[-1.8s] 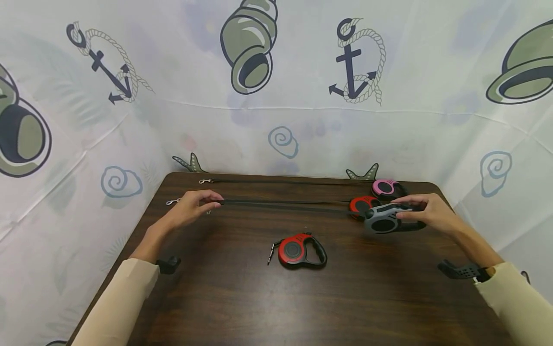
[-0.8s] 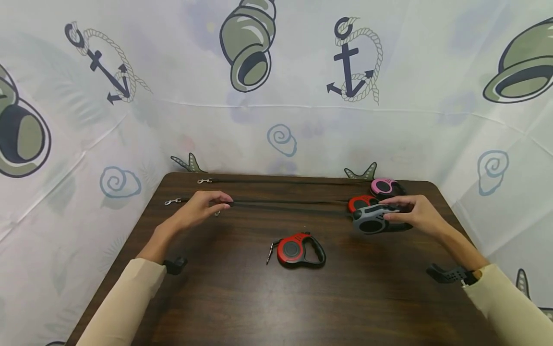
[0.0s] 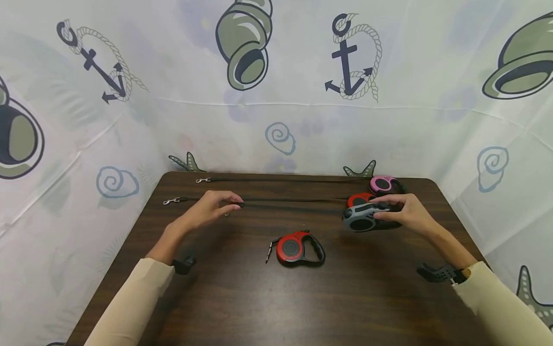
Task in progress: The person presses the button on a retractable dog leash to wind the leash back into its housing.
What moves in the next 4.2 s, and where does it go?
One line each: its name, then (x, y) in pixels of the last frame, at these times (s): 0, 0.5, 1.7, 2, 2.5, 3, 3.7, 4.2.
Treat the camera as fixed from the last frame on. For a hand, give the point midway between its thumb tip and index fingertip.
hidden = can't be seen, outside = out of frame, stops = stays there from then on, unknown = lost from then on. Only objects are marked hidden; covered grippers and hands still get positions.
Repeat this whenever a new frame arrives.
grey retractable dog leash: (368, 218) (362, 217) (350, 219) (345, 218) (336, 219) (329, 219) (320, 218) (314, 218)
left hand: (234, 206) (240, 206) (254, 210) (258, 210) (263, 211) (267, 213) (274, 214) (278, 215)
right hand: (366, 208) (360, 208) (348, 209) (344, 209) (335, 208) (329, 209) (319, 209) (313, 209)

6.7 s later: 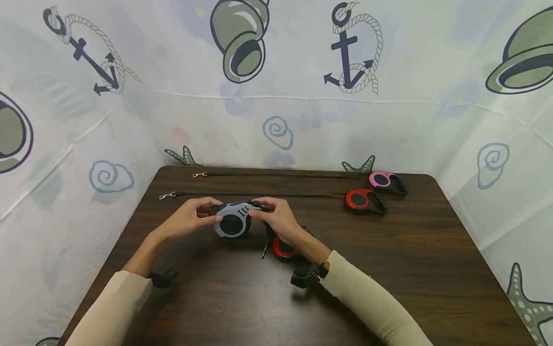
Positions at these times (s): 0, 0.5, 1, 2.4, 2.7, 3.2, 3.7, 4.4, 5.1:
grey retractable dog leash: (239, 219) (232, 232) (233, 237) stops
left hand: (216, 214) (208, 222) (208, 232) (208, 230) (206, 223) (199, 208) (192, 202) (186, 199) (182, 194)
right hand: (243, 208) (234, 217) (235, 220) (240, 220) (251, 216) (284, 208) (323, 197) (352, 193) (357, 195)

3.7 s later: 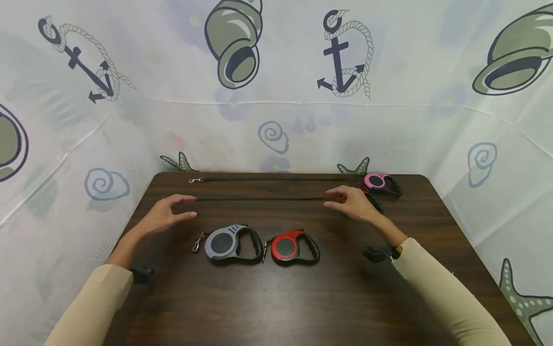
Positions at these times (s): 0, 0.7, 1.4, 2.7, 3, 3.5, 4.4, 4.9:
red retractable dog leash: (371, 202) (371, 202) (358, 201) (364, 204) (366, 204) (367, 204) (373, 205) (381, 204)
left hand: (189, 207) (183, 204) (178, 200) (173, 205) stops
right hand: (319, 199) (348, 195) (352, 197) (358, 201) (359, 201) (362, 202) (373, 198) (384, 193)

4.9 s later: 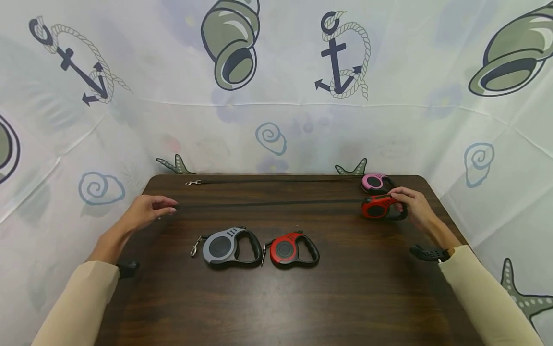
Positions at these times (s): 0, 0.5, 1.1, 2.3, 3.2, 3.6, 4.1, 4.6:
red retractable dog leash: (382, 207) (388, 206) (391, 207) (382, 209) (375, 207) (370, 208) (362, 207) (357, 209)
left hand: (169, 208) (171, 211) (170, 210) (178, 207) (186, 205) (191, 205) (195, 205) (199, 206)
right hand: (382, 194) (388, 192) (392, 194) (380, 197) (371, 197) (367, 198) (360, 198) (354, 199)

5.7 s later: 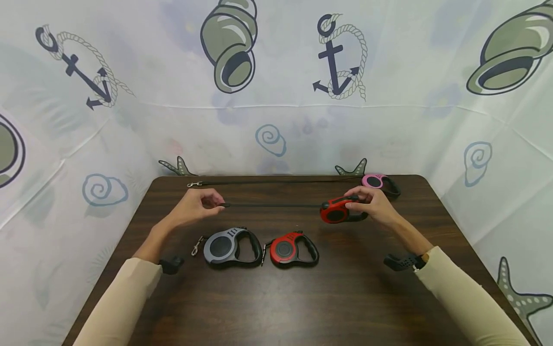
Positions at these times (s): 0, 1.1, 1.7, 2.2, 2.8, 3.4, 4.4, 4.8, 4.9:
red retractable dog leash: (342, 210) (328, 209) (321, 210) (311, 210) (301, 210) (293, 210) stops
left hand: (217, 208) (232, 208) (238, 207) (245, 208) (250, 209) (258, 210) (266, 210) stops
right hand: (339, 201) (325, 201) (318, 201) (308, 201) (298, 201) (290, 202) stops

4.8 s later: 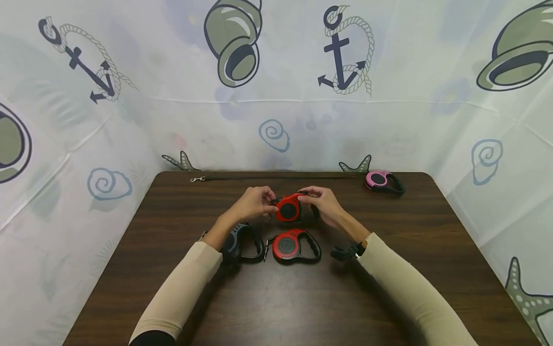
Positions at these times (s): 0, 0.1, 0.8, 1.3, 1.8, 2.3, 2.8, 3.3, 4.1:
left hand: (268, 205) (268, 206) (267, 209) (267, 211) (262, 209) (247, 197) (225, 185) (211, 182) (207, 183)
right hand: (292, 194) (291, 195) (289, 201) (289, 203) (292, 203) (310, 197) (336, 191) (357, 181) (367, 178)

